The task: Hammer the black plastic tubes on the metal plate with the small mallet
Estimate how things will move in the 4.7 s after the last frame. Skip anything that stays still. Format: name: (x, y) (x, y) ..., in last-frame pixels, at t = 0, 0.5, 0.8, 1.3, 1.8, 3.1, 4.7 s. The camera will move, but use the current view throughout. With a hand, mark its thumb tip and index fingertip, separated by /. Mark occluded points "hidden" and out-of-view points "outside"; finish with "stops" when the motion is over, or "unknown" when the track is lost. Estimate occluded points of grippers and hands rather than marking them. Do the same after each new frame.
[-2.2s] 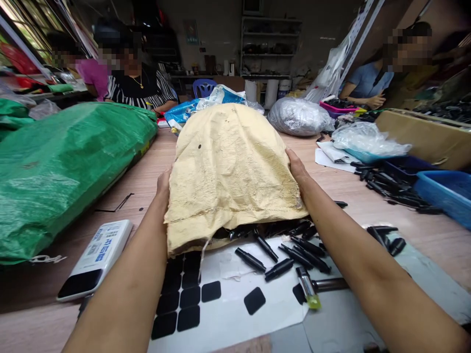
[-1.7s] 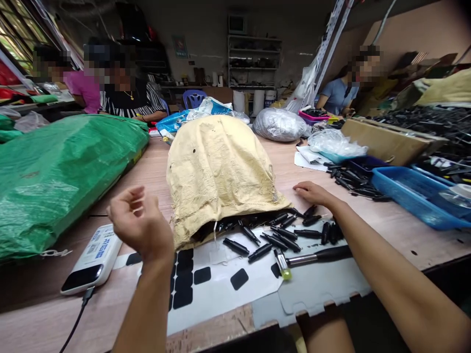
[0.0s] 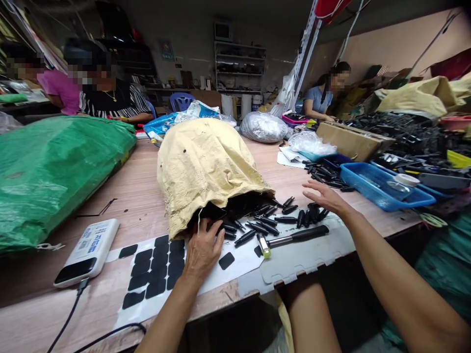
left hand: (221, 230)/(222, 221) (221, 231)/(222, 221) (223, 231)/(223, 222) (240, 242)/(229, 223) (252, 242)/(249, 222) (249, 240)/(248, 224) (189, 207)/(194, 196)
right hand: (303, 192)/(301, 186) (285, 205)/(284, 198) (275, 212)/(278, 204) (253, 212)/(256, 210) (294, 206)/(301, 192) (288, 207)/(281, 201) (193, 211)/(188, 208)

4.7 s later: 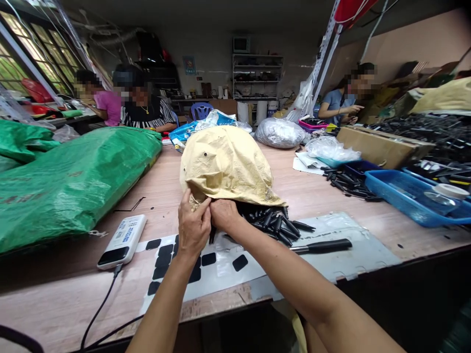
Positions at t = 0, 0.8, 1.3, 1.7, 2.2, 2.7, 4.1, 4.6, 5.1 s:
small mallet with yellow tip: (312, 249) (312, 249) (312, 249) (312, 249) (293, 256) (294, 272) (299, 282) (300, 282) hidden
pile of black plastic tubes: (266, 220) (253, 229) (242, 232) (237, 230) (244, 235) stops
black plastic tube: hidden hidden hidden hidden hidden hidden (227, 244) (238, 262) (250, 271)
left hand: (207, 207)/(211, 197) (246, 245)/(236, 219) (234, 247)/(228, 223) (224, 247)/(224, 224) (222, 255)/(222, 231) (214, 261)/(212, 243) (224, 246)/(227, 239) (240, 265)/(243, 258) (250, 277)/(248, 270)
right hand: (210, 211)/(205, 208) (267, 233)/(274, 214) (254, 241)/(255, 220) (242, 244)/(240, 222) (286, 258)/(283, 246) (290, 264)/(286, 262) (301, 276)/(296, 279) (302, 274)/(297, 278) unknown

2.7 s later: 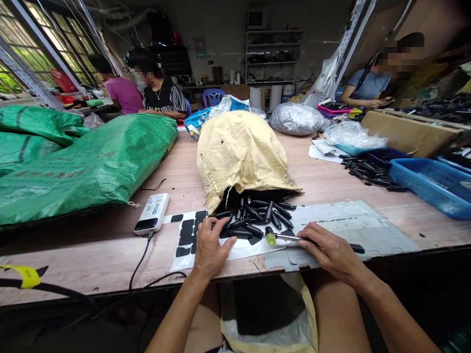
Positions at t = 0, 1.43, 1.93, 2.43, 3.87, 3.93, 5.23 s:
small mallet with yellow tip: (309, 242) (315, 253) (315, 253) hidden (318, 258) (328, 254) (331, 247)
black plastic tube: hidden (242, 221) (253, 237) (263, 245) (266, 245) (267, 245) (296, 328)
left hand: (231, 235)/(229, 219) (240, 223)/(242, 217) (255, 239)/(257, 234) (263, 250)/(262, 244) (261, 250)/(263, 245) (261, 250)/(263, 245) (290, 339)/(290, 324)
right hand: (303, 241)/(298, 240) (314, 251)/(307, 255) (314, 250)/(308, 255) unknown

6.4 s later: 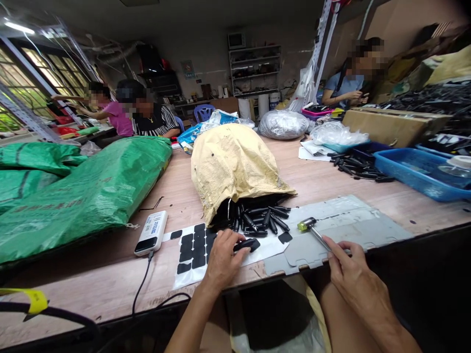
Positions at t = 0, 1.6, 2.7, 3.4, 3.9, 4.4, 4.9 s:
small mallet with yellow tip: (325, 245) (301, 266) (291, 268) (307, 261) stops
black plastic tube: (245, 244) (263, 247) (262, 247) (274, 257) hidden hidden hidden
left hand: (248, 248)/(248, 243) (267, 252)/(266, 245) (265, 252)/(267, 246) (276, 262)/(279, 259) (292, 351)/(291, 331) (232, 231)/(232, 228) (227, 237)/(225, 235)
right hand: (332, 254)/(327, 238) (303, 277)/(294, 253) (295, 281)/(284, 254) (317, 276)/(305, 252) stops

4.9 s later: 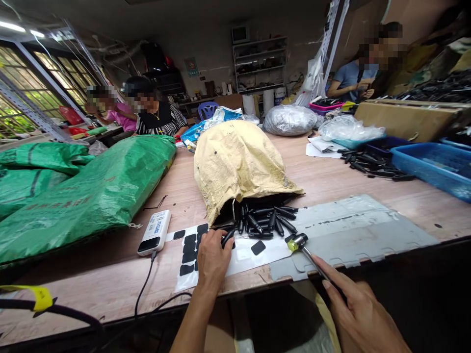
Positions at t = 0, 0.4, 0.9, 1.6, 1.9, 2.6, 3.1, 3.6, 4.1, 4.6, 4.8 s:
small mallet with yellow tip: (316, 265) (316, 266) (317, 265) (310, 274) (302, 275) (321, 264) (335, 262) stops
black plastic tube: (227, 236) (270, 251) (268, 249) (268, 249) (267, 250) (268, 250) (268, 250) (281, 266) hidden hidden hidden
left hand: (230, 238)/(228, 236) (274, 254)/(273, 248) (270, 253)/(271, 247) (270, 253)/(272, 247) (270, 254)/(271, 246) (269, 255)/(271, 247) (269, 255)/(271, 246) (285, 276)/(286, 269) outside/(299, 331) (228, 231)/(229, 225) (227, 234)/(226, 229)
right hand: (330, 281)/(316, 256) (329, 281)/(315, 257) (325, 282)/(316, 256) (316, 290)/(305, 259) (311, 293)/(298, 262) (329, 282)/(317, 255) (345, 276)/(334, 252) stops

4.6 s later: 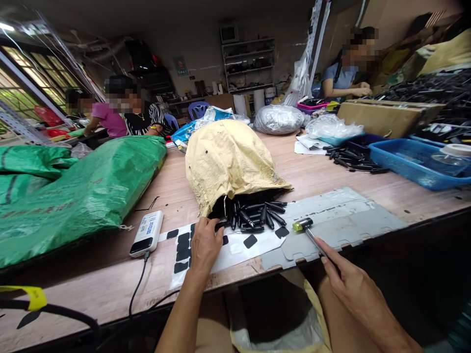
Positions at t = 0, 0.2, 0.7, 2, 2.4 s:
small mallet with yellow tip: (319, 247) (318, 247) (318, 247) (296, 263) (299, 257)
black plastic tube: (220, 226) (222, 227) (231, 234) (265, 241) (267, 240)
left hand: (221, 227)/(221, 222) (220, 231)/(219, 226) (232, 237)/(233, 234) (266, 245)/(267, 239) (264, 247)/(266, 240)
right hand: (327, 260)/(318, 240) (328, 260)/(318, 239) (328, 260)/(317, 239) (300, 280)/(288, 251) (304, 272)/(294, 246)

